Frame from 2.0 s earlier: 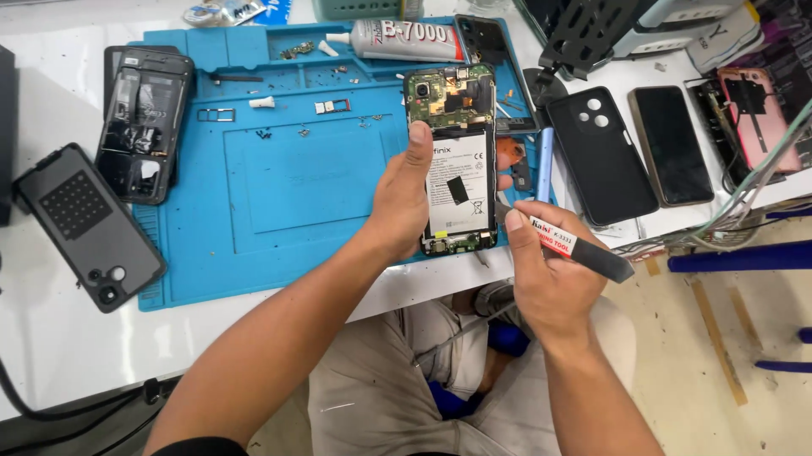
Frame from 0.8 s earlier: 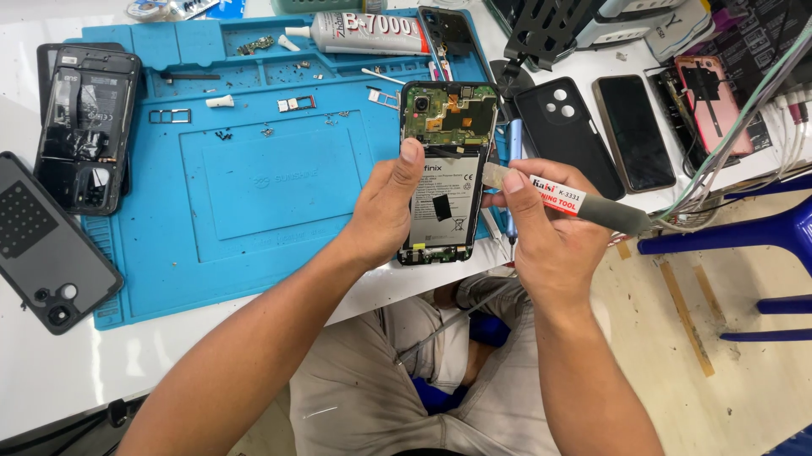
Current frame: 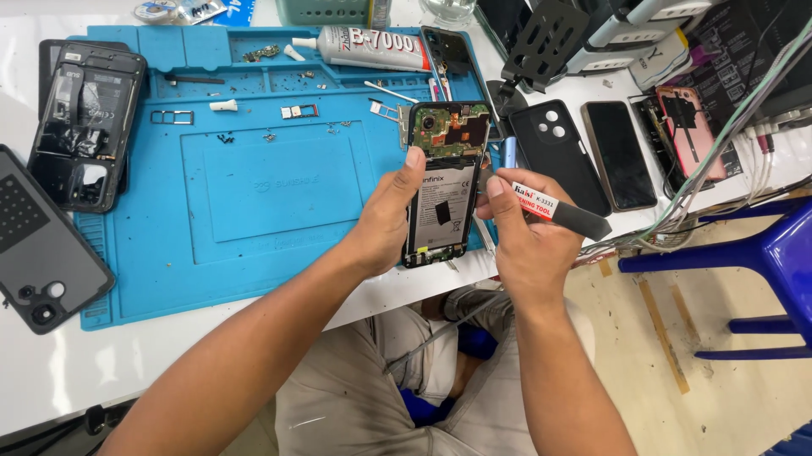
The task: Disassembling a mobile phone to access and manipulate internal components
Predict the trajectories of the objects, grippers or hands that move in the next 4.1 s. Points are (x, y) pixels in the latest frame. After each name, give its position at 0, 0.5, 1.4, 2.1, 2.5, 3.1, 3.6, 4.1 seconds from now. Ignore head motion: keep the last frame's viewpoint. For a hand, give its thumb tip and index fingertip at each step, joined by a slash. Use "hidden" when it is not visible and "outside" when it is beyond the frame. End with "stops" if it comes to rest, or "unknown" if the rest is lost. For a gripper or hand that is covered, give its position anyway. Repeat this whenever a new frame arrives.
opened Infinix phone with exposed battery: (444, 185) (431, 191) (430, 199) (432, 193) (431, 199) (433, 190) (423, 176) (409, 166)
Kaisi metal opening tool with red and white label: (537, 203) (546, 196) (536, 201) (532, 204) (544, 202) (535, 199) (556, 222) (547, 257)
small yellow battery pull tab: (422, 250) (406, 260) (400, 266) (408, 259) (402, 266) (411, 257) (412, 244) (409, 238)
left hand: (420, 156)/(427, 209) (403, 158)/(399, 221) (398, 150)/(390, 208) (410, 156)/(401, 216) (409, 148)/(399, 207) (401, 142)/(440, 172) (376, 133)/(464, 157) (352, 128)/(447, 150)
right hand: (491, 180)/(496, 171) (499, 180)/(501, 171) (504, 191)/(503, 182) (484, 181)/(490, 173) (502, 190)/(504, 182) (489, 177)/(495, 172) (521, 193)/(526, 187) (509, 258)/(502, 230)

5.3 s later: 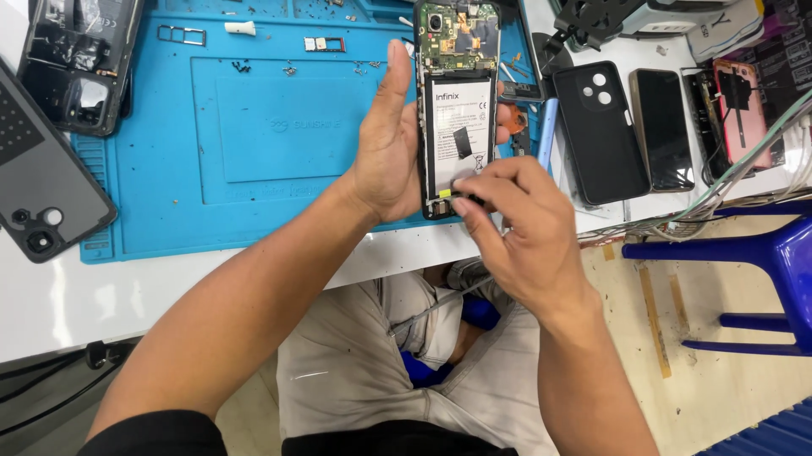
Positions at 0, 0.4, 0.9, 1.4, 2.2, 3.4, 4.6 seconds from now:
opened Infinix phone with exposed battery: (459, 111) (458, 122) (457, 125) (455, 124) (454, 127) (449, 121) (447, 124)
left hand: (393, 50)/(503, 93) (406, 58)/(493, 108) (420, 68)/(483, 117) (419, 65)/(487, 115) (433, 76)/(491, 132) (426, 68)/(478, 118) (429, 74)/(489, 131)
right hand: (460, 200)/(460, 180) (457, 200)/(455, 192) (449, 203)/(455, 198) (458, 197)/(447, 198) (464, 200)/(449, 202) (449, 191)/(454, 193) (447, 200)/(437, 202)

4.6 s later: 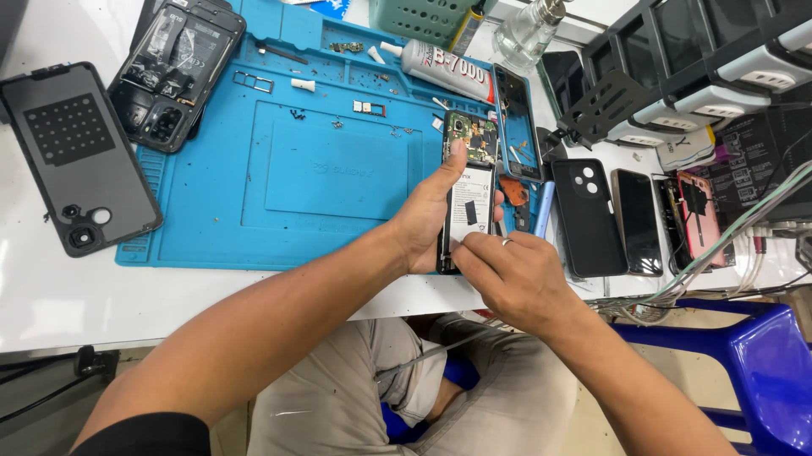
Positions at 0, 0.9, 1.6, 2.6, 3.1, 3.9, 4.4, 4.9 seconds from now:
left hand: (462, 150)/(503, 203) (455, 140)/(502, 191) (455, 140)/(503, 192) (451, 149)/(498, 191) (449, 154)/(496, 194) (450, 155)/(498, 195) (443, 152)/(491, 185) (446, 151)/(494, 186)

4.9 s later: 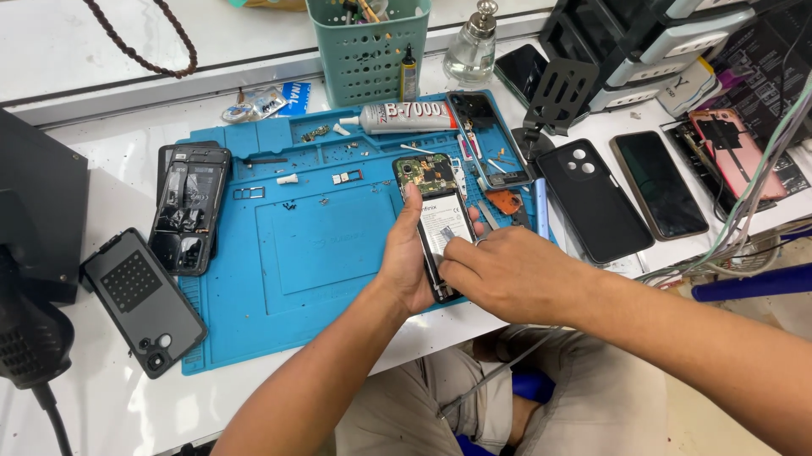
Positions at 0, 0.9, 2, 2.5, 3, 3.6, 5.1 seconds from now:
opened Infinix phone with exposed battery: (439, 225) (449, 226) (450, 227) (465, 227) (460, 224) stops
left hand: (410, 187)/(472, 200) (417, 183)/(482, 201) (418, 185)/(481, 203) (451, 189)/(502, 238) (448, 182)/(495, 232) (447, 183)/(491, 239) (437, 195)/(503, 226)
right hand: (461, 269)/(454, 271) (456, 283)/(462, 271) (451, 282)/(463, 272) (458, 286)/(465, 271) (454, 282)/(461, 268) stops

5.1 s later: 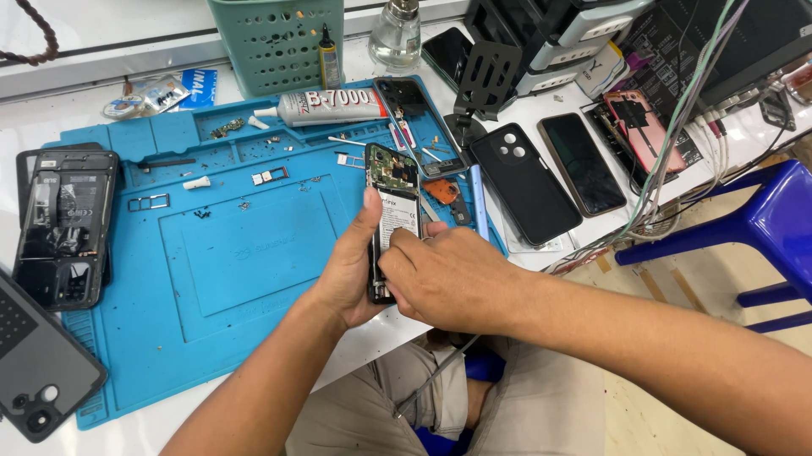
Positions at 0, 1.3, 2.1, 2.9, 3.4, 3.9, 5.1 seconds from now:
opened Infinix phone with exposed battery: (395, 222) (386, 221) (379, 215) (384, 218) (383, 217) (386, 217) (358, 188)
left hand: (370, 195)/(442, 221) (380, 202)/(431, 228) (387, 199)/(411, 219) (380, 190)/(419, 235) (380, 193)/(430, 228) (396, 200)/(419, 225) (333, 165)/(400, 184)
right hand: (393, 281)/(396, 264) (386, 277)/(394, 273) (384, 277)/(392, 265) (383, 273)/(397, 263) (381, 278)/(386, 275) (377, 286)/(391, 284) (407, 267)/(421, 276)

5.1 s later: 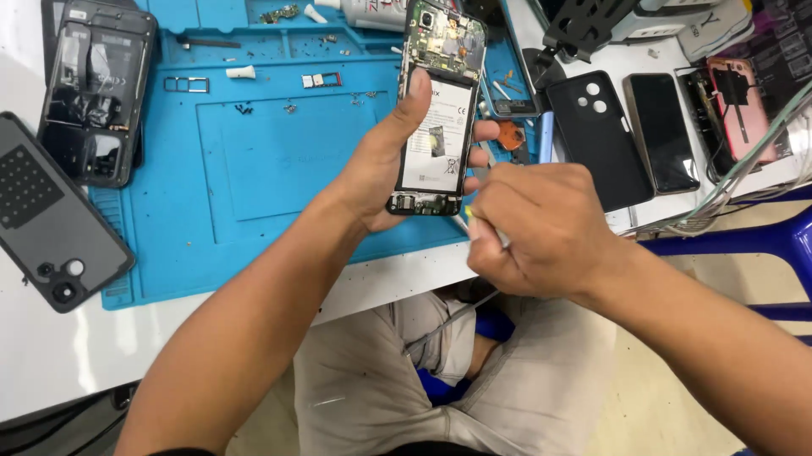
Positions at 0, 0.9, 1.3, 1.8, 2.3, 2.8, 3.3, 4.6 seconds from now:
opened Infinix phone with exposed battery: (436, 111) (444, 122) (449, 125) (447, 134) (447, 135) (451, 141) (450, 134) (479, 132)
small yellow battery pull tab: (469, 212) (532, 226) (524, 214) hidden hidden hidden hidden hidden
left hand: (419, 77)/(482, 117) (415, 93)/(490, 123) (422, 95)/(496, 130) (427, 99)/(493, 135) (426, 99)/(493, 129) (431, 99)/(497, 136) (428, 94)/(494, 126) (446, 95)/(515, 118)
right hand: (483, 212)/(496, 225) (533, 226)/(532, 245) (539, 211)/(526, 234) (540, 228)/(573, 258) (562, 226)/(604, 228) (604, 256)/(603, 247) (640, 295)/(647, 294) (701, 281)/(713, 259)

